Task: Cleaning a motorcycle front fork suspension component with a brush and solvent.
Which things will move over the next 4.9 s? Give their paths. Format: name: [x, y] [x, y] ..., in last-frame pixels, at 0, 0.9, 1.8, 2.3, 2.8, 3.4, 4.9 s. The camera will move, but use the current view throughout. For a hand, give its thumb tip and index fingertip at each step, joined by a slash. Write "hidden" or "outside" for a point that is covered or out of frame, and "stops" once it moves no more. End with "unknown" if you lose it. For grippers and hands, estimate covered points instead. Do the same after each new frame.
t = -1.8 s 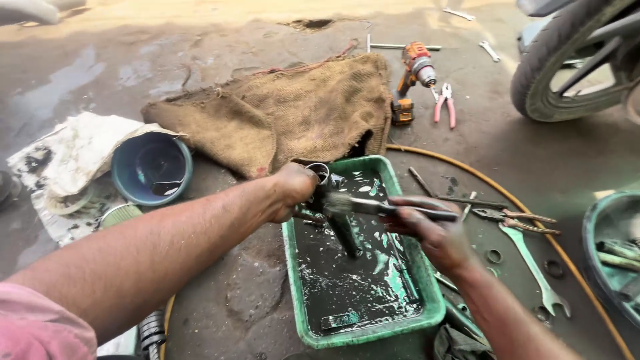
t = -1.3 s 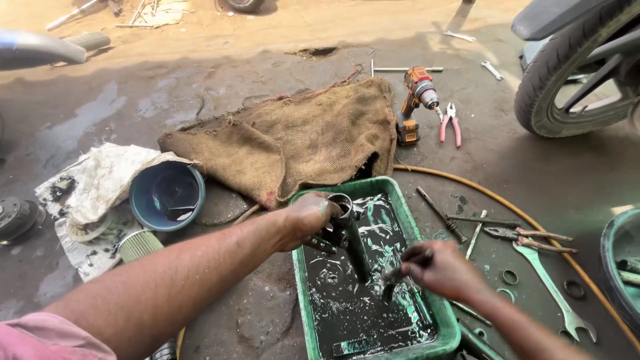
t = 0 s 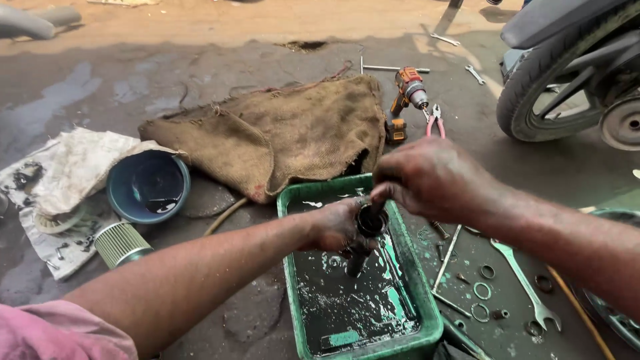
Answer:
black fork outer tube: [364, 243] [361, 239] [371, 243] [360, 239] [367, 239] [393, 272] [378, 244]
paintbrush with dark handle: [376, 208] [370, 213] [376, 220] [442, 162] [472, 136] hidden [467, 236]
left hand: [379, 248]/[384, 223] [372, 247]/[382, 217] [379, 260]/[391, 228] [378, 246]/[384, 222] [378, 248]/[385, 222] [389, 299]/[409, 258] [381, 265]/[396, 231]
right hand: [375, 203]/[381, 189] [368, 202]/[379, 191] [378, 210]/[373, 199] [379, 222]/[378, 213] [547, 129]/[550, 130] [389, 265]/[385, 250] [452, 244]/[450, 230]

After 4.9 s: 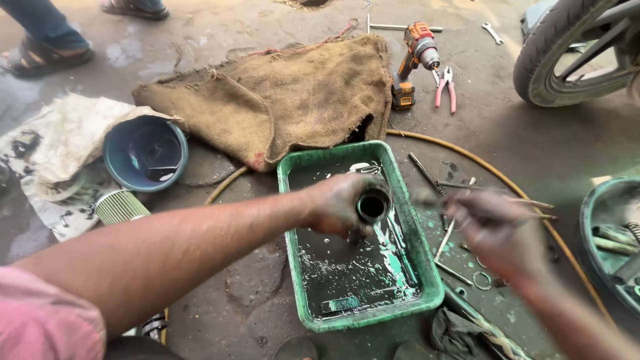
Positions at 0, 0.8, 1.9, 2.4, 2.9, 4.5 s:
black fork outer tube: [368, 214] [396, 266] [414, 150] [424, 137] [445, 138] [408, 101]
paintbrush with dark handle: [462, 206] [355, 292] stops
left hand: [370, 235]/[388, 200] [387, 277]/[433, 256] [312, 226]/[326, 219] [322, 230]/[335, 217] [372, 232]/[355, 200] [376, 217]/[388, 195]
right hand: [448, 214]/[446, 200] [411, 261]/[403, 243] [408, 159]/[454, 80] [415, 149]/[454, 77] [457, 114]/[505, 71] [393, 64]/outside

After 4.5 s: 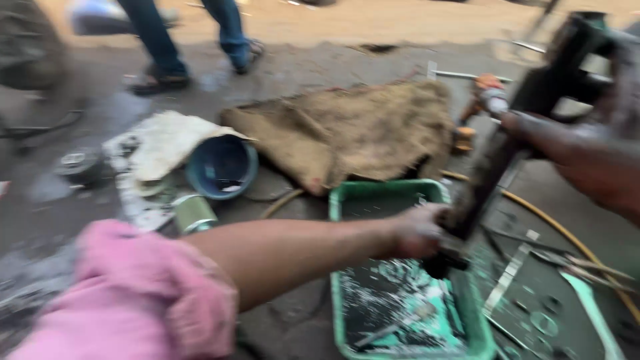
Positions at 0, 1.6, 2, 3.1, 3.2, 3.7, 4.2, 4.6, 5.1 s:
black fork outer tube: [510, 145] hidden [425, 239] [439, 230] [439, 234] [434, 233] [435, 232] [426, 238] [433, 247]
paintbrush with dark handle: [395, 326] hidden hidden [470, 255] [481, 254] [457, 279] [467, 262] [467, 257] [441, 264]

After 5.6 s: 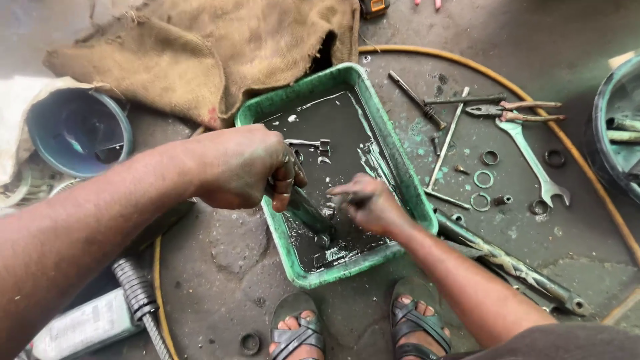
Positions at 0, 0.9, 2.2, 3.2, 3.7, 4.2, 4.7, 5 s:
black fork outer tube: [300, 206] [286, 202] [270, 192] [270, 193] [269, 185] [257, 151] [268, 185] [270, 185]
paintbrush with dark handle: [355, 199] [326, 177] stops
flat dark metal blade: [350, 250] [350, 250] [325, 255] [340, 197] [345, 178] [346, 170] [347, 158] [307, 140]
left hand: [254, 193]/[280, 213] [239, 190]/[259, 205] [210, 167]/[259, 158] [225, 170]/[258, 157] [222, 161]/[258, 149] [238, 166]/[271, 148] [233, 159]/[272, 143] [235, 162]/[278, 150]
right hand: [340, 211]/[333, 201] [356, 229]/[358, 214] [341, 251]/[340, 236] [341, 248]/[333, 244] [363, 190]/[361, 178] unknown

